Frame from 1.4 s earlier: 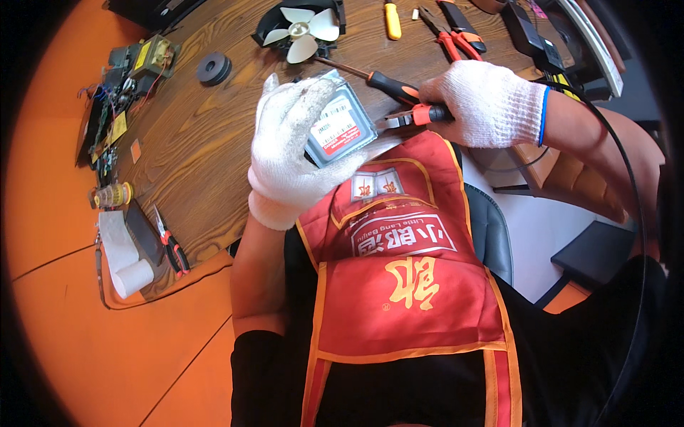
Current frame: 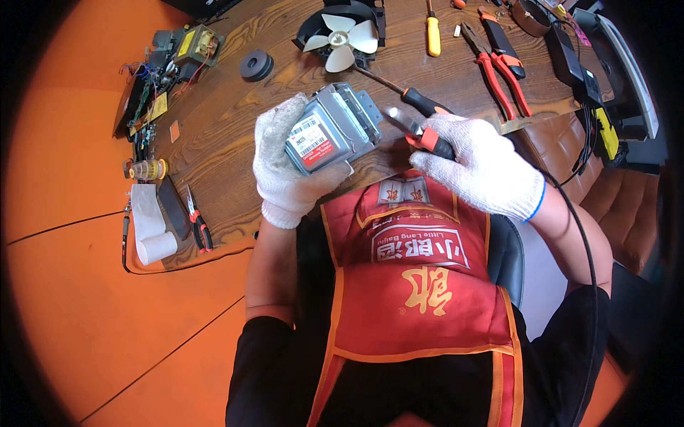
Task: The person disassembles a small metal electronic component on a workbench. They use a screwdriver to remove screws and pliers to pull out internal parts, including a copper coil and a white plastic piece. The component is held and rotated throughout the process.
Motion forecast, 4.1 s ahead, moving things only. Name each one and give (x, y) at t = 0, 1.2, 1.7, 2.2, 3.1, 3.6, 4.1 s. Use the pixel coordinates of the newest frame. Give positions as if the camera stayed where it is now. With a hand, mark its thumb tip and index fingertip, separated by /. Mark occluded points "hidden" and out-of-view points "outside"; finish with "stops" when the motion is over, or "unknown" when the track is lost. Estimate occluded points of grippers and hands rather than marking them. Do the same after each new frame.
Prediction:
metal magnetron with label: (331, 130) (350, 139) (353, 140) (346, 146) (324, 126) stops
red and black diagonal cutters: (422, 136) (419, 131) (430, 139) (430, 158) (387, 175) (366, 168) (385, 196)
left hand: (340, 159)/(303, 104) (378, 144)/(339, 118) (379, 148)/(340, 115) (375, 166)/(332, 124) (317, 151)/(302, 101) (282, 121)/(287, 95) (267, 124)/(282, 87)
right hand: (418, 160)/(422, 151) (453, 135)/(452, 109) (453, 153)/(443, 132) (440, 186)/(443, 181) (394, 217)/(391, 217) (369, 215)/(361, 209) (385, 236)/(369, 230)

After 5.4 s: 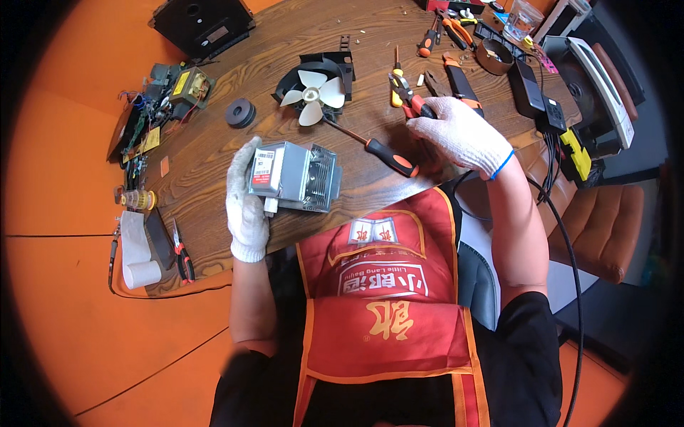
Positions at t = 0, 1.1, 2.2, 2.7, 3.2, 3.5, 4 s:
red and black diagonal cutters: (413, 102) (416, 128) (407, 115) (413, 116) stops
left hand: (247, 199)/(250, 144) (364, 114)/(362, 103) (501, 24)/(497, 28) (480, 40)/(493, 18) (265, 147)/(265, 73) (265, 195)/(212, 145) (280, 215)/(237, 185)
right hand: (412, 121)/(420, 128) (423, 155)/(429, 148) (435, 121)/(440, 111) (461, 129)/(471, 114) (411, 154)/(421, 134) (411, 149)/(418, 136) (393, 146)/(389, 136)

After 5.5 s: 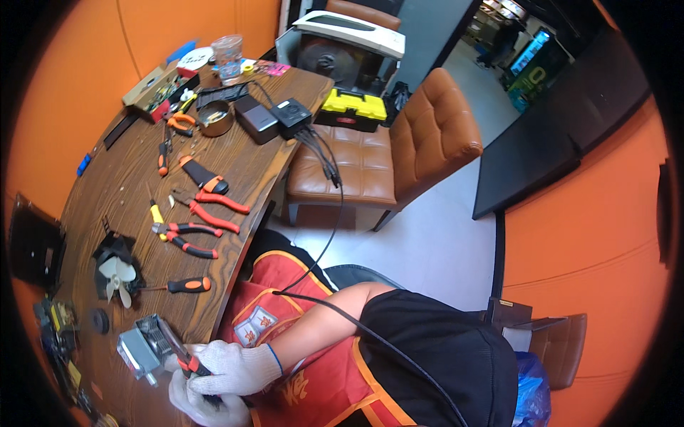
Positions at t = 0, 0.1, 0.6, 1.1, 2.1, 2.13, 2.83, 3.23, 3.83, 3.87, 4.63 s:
metal magnetron with label: (146, 347) (146, 347) (152, 347) (161, 339) (168, 346) (168, 346) (167, 345) (169, 348) (167, 345) (165, 346) (159, 340)
red and black needle-nose pliers: (190, 364) (187, 352) (190, 341) (207, 311) (226, 311) (229, 312) (233, 343) (234, 358) (227, 362) (225, 362) (211, 311)
left hand: (200, 383)/(175, 372) (195, 390)/(163, 383) (156, 367)/(113, 329) (179, 342)/(140, 338) (199, 343)/(148, 349) (200, 345)/(149, 350) (200, 365)/(149, 353) (193, 367)/(146, 358) (193, 368)/(140, 352) (192, 367)/(138, 353) (185, 353)/(133, 347)
right hand: (197, 388)/(180, 362) (193, 372)/(183, 349) (205, 349)/(200, 343) (230, 311)/(205, 294) (252, 299)/(234, 285) (257, 301)/(236, 288) (240, 360)/(252, 355) (238, 378)/(262, 371) (232, 367)/(249, 370) (232, 368)/(249, 373) (233, 309)/(217, 295)

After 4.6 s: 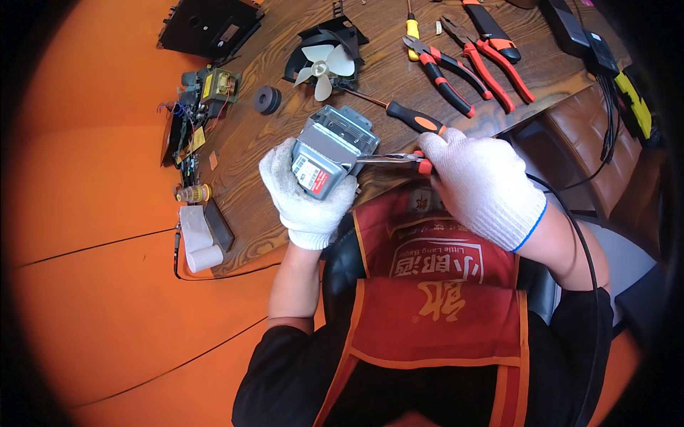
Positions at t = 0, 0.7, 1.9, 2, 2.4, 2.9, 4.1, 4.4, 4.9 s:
metal magnetron with label: (331, 152) (342, 156) (351, 143) (358, 139) (356, 133) (341, 133) (306, 158) (306, 159) (316, 169)
red and black needle-nose pliers: (414, 160) (422, 156) (406, 127) (408, 132) (402, 136) (411, 136) (372, 159) (378, 199) (401, 250)
left hand: (348, 180)/(292, 143) (368, 171)/(310, 142) (377, 148)/(321, 114) (378, 148)/(327, 113) (371, 145)/(334, 102) (354, 156)/(328, 109) (296, 194)/(278, 136) (299, 197)/(279, 134) (315, 208)/(295, 140)
right hand: (442, 177)/(436, 152) (474, 158)/(473, 122) (443, 120)/(449, 91) (448, 134)/(452, 107) (450, 139)/(444, 114) (453, 135)/(438, 118) (384, 181)/(392, 167) (377, 220)/(382, 200) (394, 271)/(395, 258)

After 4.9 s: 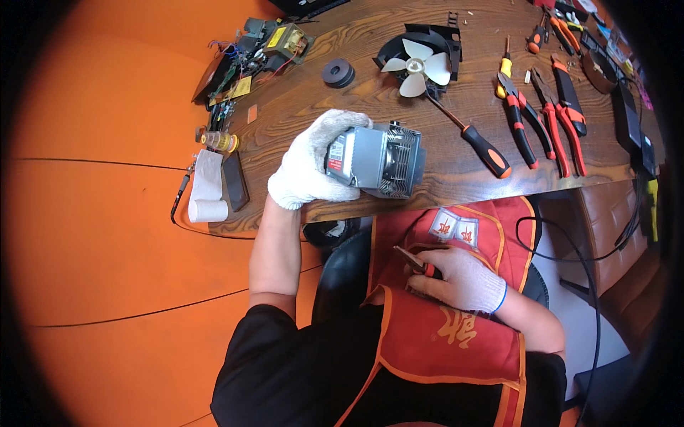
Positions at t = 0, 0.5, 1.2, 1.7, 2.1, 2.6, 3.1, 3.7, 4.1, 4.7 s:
metal magnetron with label: (374, 160) (386, 157) (385, 149) (357, 149) (339, 157) (332, 167) (342, 172) (369, 169) (372, 168) (375, 160)
red and black needle-nose pliers: (423, 267) (427, 267) (420, 249) (414, 254) (416, 252) (417, 249) (423, 152) (441, 163) (425, 167) (455, 158)
left hand: (358, 199)/(362, 123) (367, 189)/(380, 120) (357, 181)/(373, 104) (334, 178)/(332, 109) (321, 190)/(310, 120) (320, 203)/(302, 130) (325, 208)/(300, 139) (345, 190)/(332, 119) (342, 164)/(358, 125) (417, 191)/(406, 152)
right hand: (412, 286)/(414, 273) (422, 289)/(415, 273) (413, 268)/(412, 256) (406, 274)/(408, 260) (407, 270)/(409, 256) (408, 263)/(410, 252) (400, 172)/(405, 174) (406, 176)/(414, 167) (397, 187)/(408, 165) (411, 193)/(429, 133)

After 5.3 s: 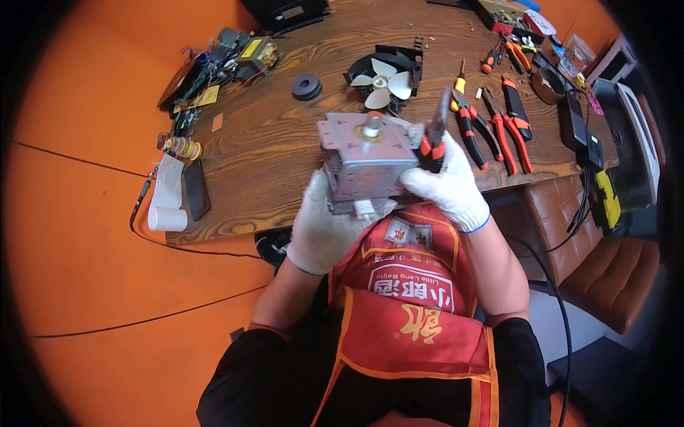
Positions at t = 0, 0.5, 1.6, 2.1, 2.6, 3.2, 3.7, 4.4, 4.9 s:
metal magnetron with label: (366, 160) (368, 160) (375, 155) (373, 151) (381, 141) (372, 143) (363, 141) (316, 135) (311, 152)
red and black needle-nose pliers: (434, 141) (442, 144) (439, 155) (439, 150) (441, 139) (404, 209) (390, 204) (378, 214) (414, 261)
left hand: (382, 197)/(368, 155) (352, 188)/(330, 151) (384, 200)/(325, 133) (383, 198)/(326, 126) (382, 195)/(328, 125) (373, 190)/(336, 136) (333, 155)/(323, 121) (298, 166)/(292, 104) (260, 173)/(293, 107)
right hand: (398, 175)/(403, 138) (409, 159)/(416, 150) (407, 188)/(404, 143) (404, 187)/(405, 145) (421, 145)/(407, 140) (419, 135)/(387, 137) (411, 131)/(372, 137) (384, 172)/(369, 193) (401, 276)/(396, 254)

